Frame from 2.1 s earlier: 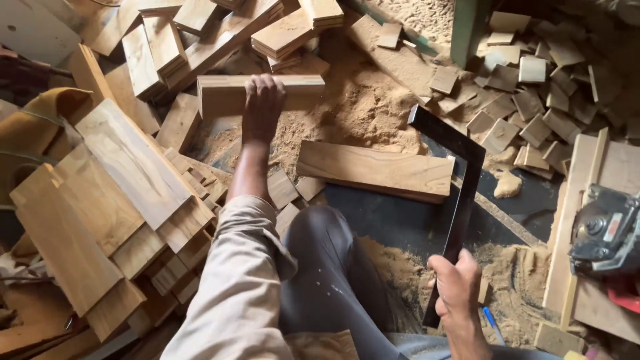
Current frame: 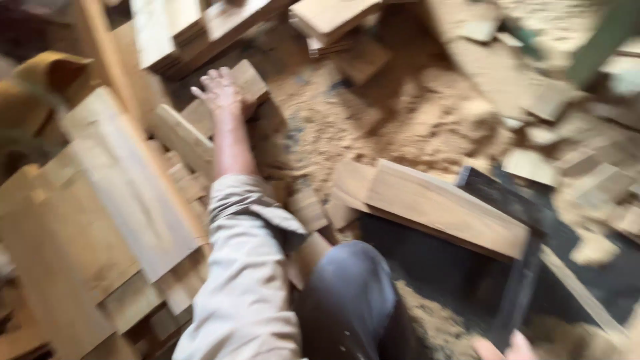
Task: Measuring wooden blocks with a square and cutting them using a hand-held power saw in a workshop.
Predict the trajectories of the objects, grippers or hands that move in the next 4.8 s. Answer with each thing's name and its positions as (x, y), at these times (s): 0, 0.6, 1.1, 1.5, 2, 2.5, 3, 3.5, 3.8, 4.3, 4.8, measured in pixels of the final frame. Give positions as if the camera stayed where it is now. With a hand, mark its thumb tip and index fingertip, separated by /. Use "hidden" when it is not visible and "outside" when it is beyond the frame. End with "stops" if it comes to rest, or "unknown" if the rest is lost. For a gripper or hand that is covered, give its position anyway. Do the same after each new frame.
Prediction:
black metal try square: hidden (638, 296) outside outside outside outside (515, 243) (493, 256) (489, 252) (487, 259) (487, 257)
red power saw with wooden base: outside outside outside outside outside outside outside outside outside outside (592, 349)
wooden plank with dark grain and knot: (222, 103) (383, 102) (495, 233) (498, 234) (504, 241) (504, 241) (489, 221) (482, 221) (476, 217) (472, 222) (471, 218)
left hand: (240, 93)/(221, 71) (412, 109)/(452, 56) (547, 252)/(563, 190) (396, 165)/(387, 138) (570, 292)/(605, 278) (346, 160)/(322, 146) (518, 192)/(515, 149) (519, 197)/(490, 161) (515, 198)/(491, 158) (518, 203)/(487, 154) (516, 196)/(482, 156)

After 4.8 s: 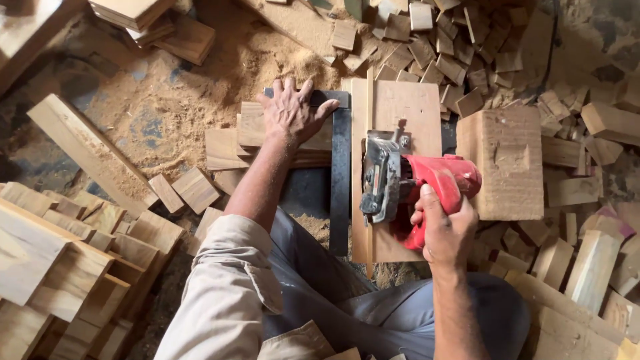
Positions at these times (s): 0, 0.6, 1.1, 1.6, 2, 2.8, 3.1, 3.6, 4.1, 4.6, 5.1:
red power saw with wooden base: (408, 180) (403, 169) (402, 168) (402, 162) (400, 160) (394, 148) (393, 141) (390, 130) (385, 114) (385, 77) (525, 165)
wooden plank with dark grain and knot: (312, 128) (308, 125) (306, 125) (304, 123) (302, 125) (296, 124) (296, 123) (295, 122) (293, 121) (293, 117) (289, 121)
right hand: (427, 189)/(426, 187) (426, 180)/(422, 180) (426, 175)/(424, 176) (426, 171)/(424, 171) (425, 169)/(425, 170) (425, 153)/(427, 149) (425, 145)/(425, 140) (423, 130)/(423, 125) (419, 111)/(417, 112) (423, 67)/(421, 72) (563, 163)/(564, 156)

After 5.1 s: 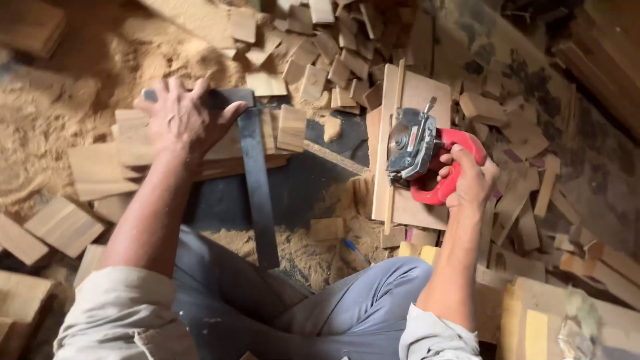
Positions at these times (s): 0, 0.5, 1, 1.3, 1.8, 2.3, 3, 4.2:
black metal try square: (256, 168) (258, 165) (260, 165) (259, 166) (262, 147) (383, 128) (292, 143) (247, 169)
wooden plank with dark grain and knot: (195, 135) (200, 131) (207, 133) (202, 135) (206, 122) (234, 141) (200, 121) (209, 132)
small wooden offcut: (291, 128) (291, 128) (294, 124) (328, 49) (323, 7) stops
left hand: (245, 107)/(205, 80) (245, 105)/(201, 82) (247, 106)/(206, 82) (245, 106)/(204, 82) (238, 98)/(199, 62) (223, 154)/(220, 126) (214, 161)/(198, 89) (223, 104)/(189, 87)
right hand: (459, 146)/(458, 140) (454, 134)/(455, 126) (301, 156)/(301, 102) (311, 95)/(344, 51) (258, 181)/(262, 187) (343, 169)/(349, 173) (280, 190)/(287, 193) (328, 170)/(330, 167)

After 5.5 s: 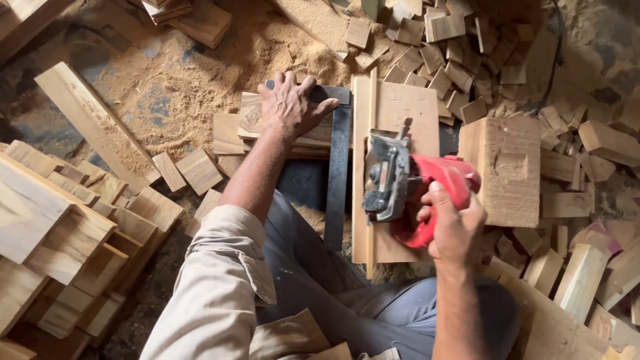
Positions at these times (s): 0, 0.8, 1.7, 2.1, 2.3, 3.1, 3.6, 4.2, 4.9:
red power saw with wooden base: (410, 183) (399, 172) (398, 160) (396, 157) (397, 155) (391, 137) (387, 123) (382, 105) (488, 138)
wooden plank with dark grain and knot: (305, 120) (304, 119) (303, 118) (301, 119) (300, 120) (295, 117) (293, 117) (290, 116) (291, 110)
right hand: (437, 185)/(439, 177) (422, 180)/(421, 178) (423, 168)/(422, 168) (422, 165)/(421, 164) (422, 161)/(422, 160) (419, 136)/(418, 127) (414, 117)/(413, 114) (410, 94)/(407, 95) (528, 130)/(526, 123)

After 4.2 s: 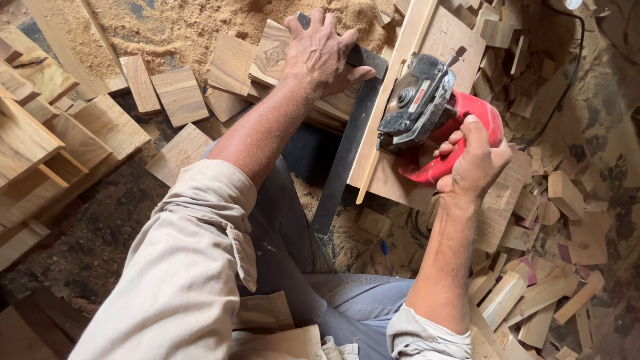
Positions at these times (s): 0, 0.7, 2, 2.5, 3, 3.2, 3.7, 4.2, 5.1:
red power saw with wooden base: (434, 113) (506, 184) (441, 220) (415, 181) (420, 153) (426, 141) (437, 111) (489, 180) (503, 200)
wooden plank with dark grain and knot: (318, 76) (324, 70) (328, 81) (326, 76) (327, 74) (326, 71) (323, 69) (325, 70) (340, 66)
left hand: (373, 75)/(352, 32) (377, 73)/(356, 32) (378, 80)/(354, 40) (376, 77)/(353, 36) (380, 75)/(352, 37) (380, 73)/(354, 35) (378, 69)/(352, 31) (379, 68)/(356, 27) (387, 64)/(364, 24)
right hand: (474, 116)/(467, 114) (556, 196)/(555, 188) (478, 233)/(484, 225) (453, 203)/(455, 196) (461, 162)/(458, 159) (466, 147)/(463, 146) (484, 109)/(485, 99) (545, 193)/(546, 185) (548, 213)/(577, 231)

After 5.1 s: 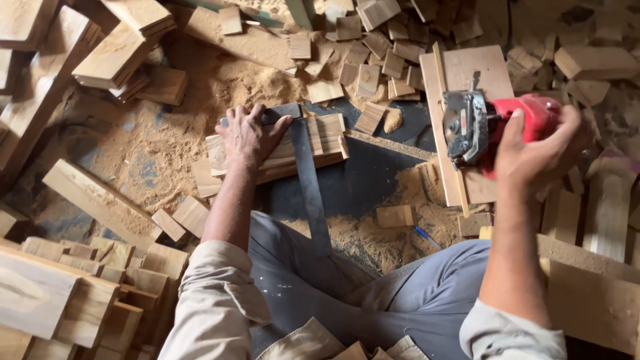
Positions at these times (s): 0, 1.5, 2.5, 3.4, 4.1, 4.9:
black metal try square: (307, 170) (356, 144) (383, 124) (365, 128) (314, 165) (307, 172)
red power saw with wooden base: (487, 128) (497, 129) (497, 129) (497, 129) (497, 129) (469, 140)
wooden plank with dark grain and knot: (265, 145) (272, 145) (271, 140) (275, 144) (281, 145) (271, 151)
left hand: (290, 120)/(262, 110) (285, 164)/(269, 128) (281, 176)/(275, 124) (285, 168)/(280, 112) (293, 116)/(278, 105) (290, 123)/(264, 115)
right hand: (510, 116)/(544, 112) (347, 168)/(349, 177) (366, 151)/(366, 162) (352, 160)/(353, 170) (326, 185)/(329, 191) (488, 122)/(493, 121)

